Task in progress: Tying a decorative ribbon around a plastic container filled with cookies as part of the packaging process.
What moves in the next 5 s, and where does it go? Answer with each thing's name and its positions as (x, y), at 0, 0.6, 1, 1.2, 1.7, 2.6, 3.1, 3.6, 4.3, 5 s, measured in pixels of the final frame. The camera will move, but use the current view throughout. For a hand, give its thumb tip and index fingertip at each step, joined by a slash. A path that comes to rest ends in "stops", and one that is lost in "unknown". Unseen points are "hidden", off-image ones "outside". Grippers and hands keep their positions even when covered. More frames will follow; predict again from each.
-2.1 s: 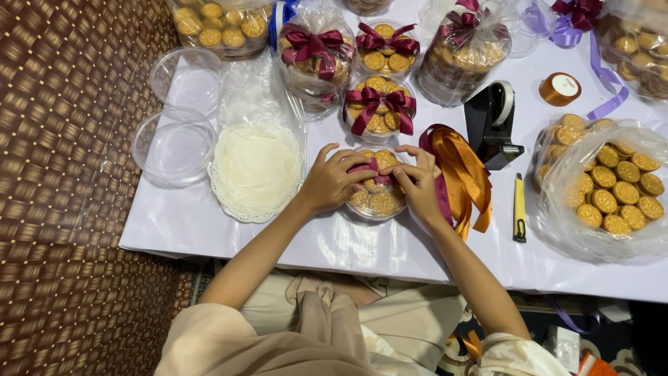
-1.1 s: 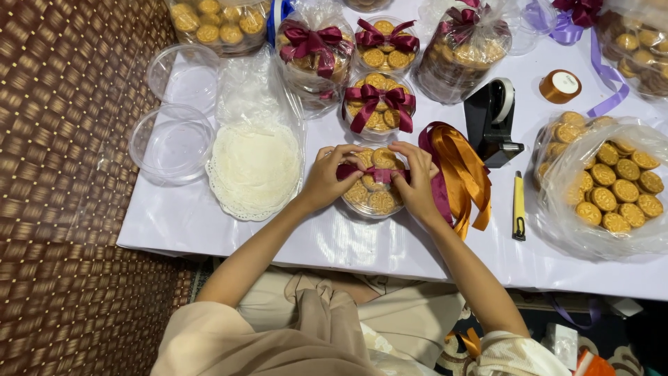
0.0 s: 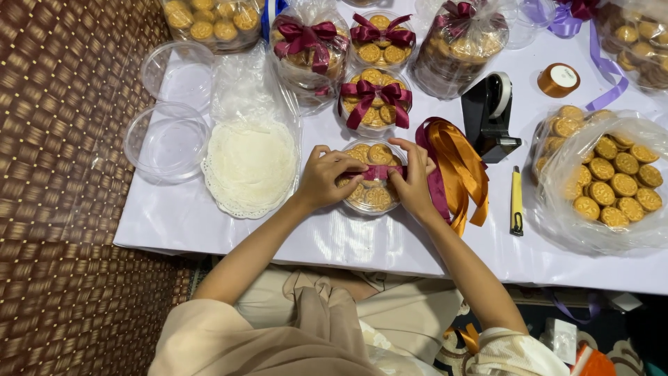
left hand: (361, 175)/(361, 171) (360, 186)/(368, 176) (360, 188)/(372, 176) stops
right hand: (389, 172)/(391, 143) (389, 172)/(391, 144) (418, 156)/(412, 136) (482, 133)/(478, 119) (513, 124)/(503, 131) (508, 127)/(505, 136) (503, 153)/(501, 163) (504, 157)/(505, 170) (376, 173)/(375, 162) (370, 177)/(369, 169)

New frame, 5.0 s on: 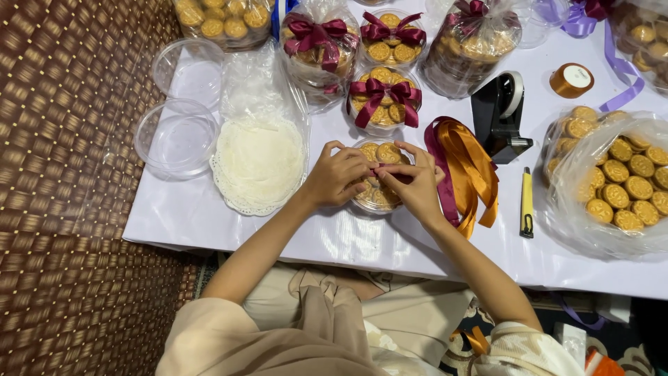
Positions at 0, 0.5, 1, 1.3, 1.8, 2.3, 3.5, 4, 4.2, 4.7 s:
left hand: (370, 189)/(363, 178) (370, 190)/(363, 177) (370, 192)/(363, 178) (370, 193)/(365, 177) (369, 196)/(374, 173) (369, 196)/(373, 173) (370, 190)/(383, 165) (366, 214)/(386, 164) stops
right hand: (377, 175)/(376, 167) (375, 180)/(377, 167) (378, 175)/(383, 161) (381, 170)/(386, 164) (381, 169)/(387, 164) (379, 169)/(383, 162) (382, 159)/(387, 138) (411, 150)/(401, 141) (441, 137)/(432, 135) (435, 125)/(444, 125)

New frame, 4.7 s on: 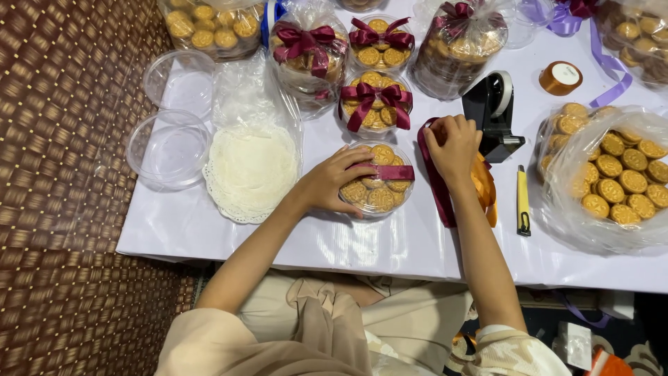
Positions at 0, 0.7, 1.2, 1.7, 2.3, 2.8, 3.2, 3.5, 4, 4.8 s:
long maroon satin ribbon: (429, 133) (432, 132) (465, 118) (425, 106) (420, 159) (433, 137) (449, 103) (445, 112) (405, 176) (446, 111)
left hand: (362, 223)/(377, 171) (364, 210)/(373, 164) (368, 195)/(368, 163) (399, 115)/(389, 122) (419, 134)/(423, 141) (386, 132)/(385, 132) (365, 111)/(364, 107) (360, 104)/(358, 97) (390, 145)/(395, 139) (381, 118)/(372, 114)
right hand: (425, 129)/(435, 129) (432, 136)/(435, 137) (472, 103)/(470, 109) (445, 99)/(439, 102) (435, 149)/(433, 154) (471, 123)/(465, 126) (521, 93)/(512, 91) (509, 111)/(500, 114) (408, 169)/(393, 136) (464, 115)/(461, 107)

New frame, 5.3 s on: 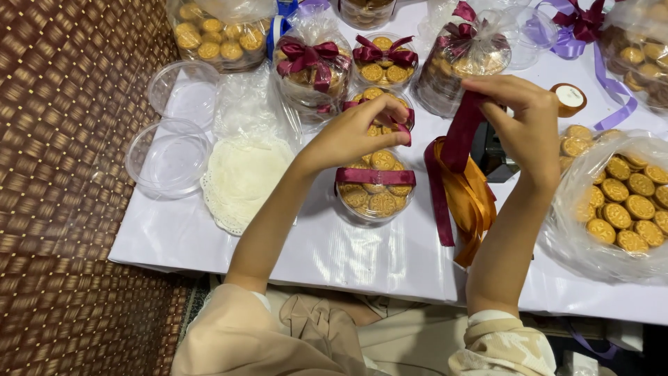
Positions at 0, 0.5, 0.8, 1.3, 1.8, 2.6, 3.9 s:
long maroon satin ribbon: (468, 111) (456, 110) (462, 109) (443, 85) (433, 137) (437, 122) (424, 126)
left hand: (409, 141)/(405, 119) (414, 148)/(421, 119) (412, 140)/(415, 141) (353, 75)/(367, 73) (419, 136)/(417, 88) (416, 140)/(415, 114) (418, 145)/(421, 98)
right hand: (481, 105)/(466, 80) (468, 104)/(464, 80) (475, 98)/(476, 71) (489, 98)/(487, 82) (427, 159)/(437, 84) (463, 113)/(439, 105) (435, 116)/(423, 104)

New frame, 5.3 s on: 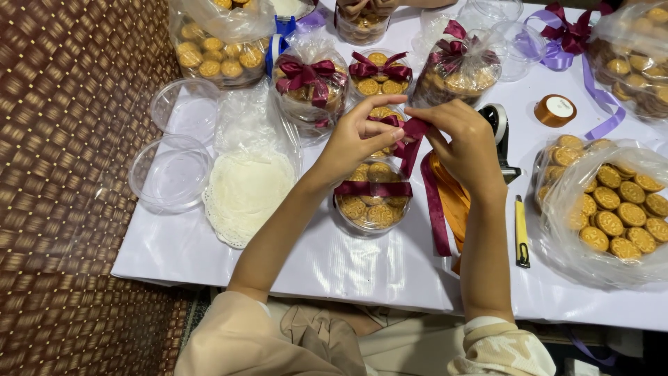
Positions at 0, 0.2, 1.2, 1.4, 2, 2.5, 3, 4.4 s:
left hand: (405, 135)/(404, 94) (399, 122)/(406, 95) (406, 140)/(408, 102) (404, 138)/(405, 101) (402, 134)/(404, 97) (405, 143)/(408, 100) (403, 135)/(403, 92) (394, 136)/(405, 101)
right hand: (425, 124)/(410, 110) (426, 121)/(415, 109) (424, 132)/(410, 119) (423, 132)/(411, 120) (427, 127)/(415, 114) (436, 108)/(422, 100) (410, 129)/(405, 120) (419, 123)/(416, 130)

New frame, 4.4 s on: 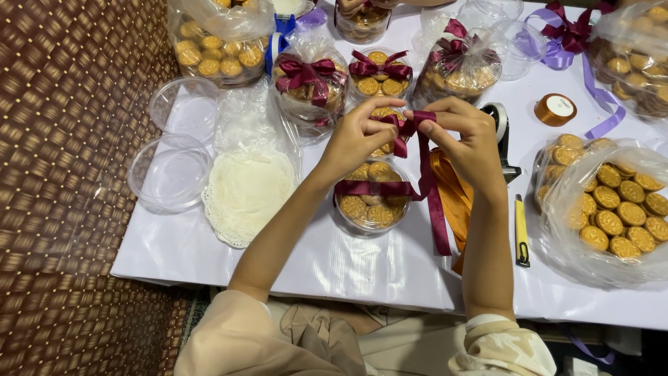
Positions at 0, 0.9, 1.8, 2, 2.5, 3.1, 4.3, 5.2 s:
long maroon satin ribbon: (421, 127) (414, 142) (480, 57) (503, 50) (407, 175) (428, 133) (378, 123) (387, 127)
left hand: (394, 136)/(405, 101) (394, 131)/(413, 98) (390, 130)/(405, 95) (391, 141)/(405, 99) (389, 140)/(400, 93) (408, 150)/(415, 92) (368, 101)/(346, 53) (393, 118)/(367, 60)
right hand: (419, 123)/(416, 130) (414, 131)/(407, 141) (492, 103)/(487, 53) (529, 88)/(518, 46) (439, 117)/(456, 87) (441, 107)/(428, 96) (374, 153)/(389, 156) (389, 143)/(385, 141)

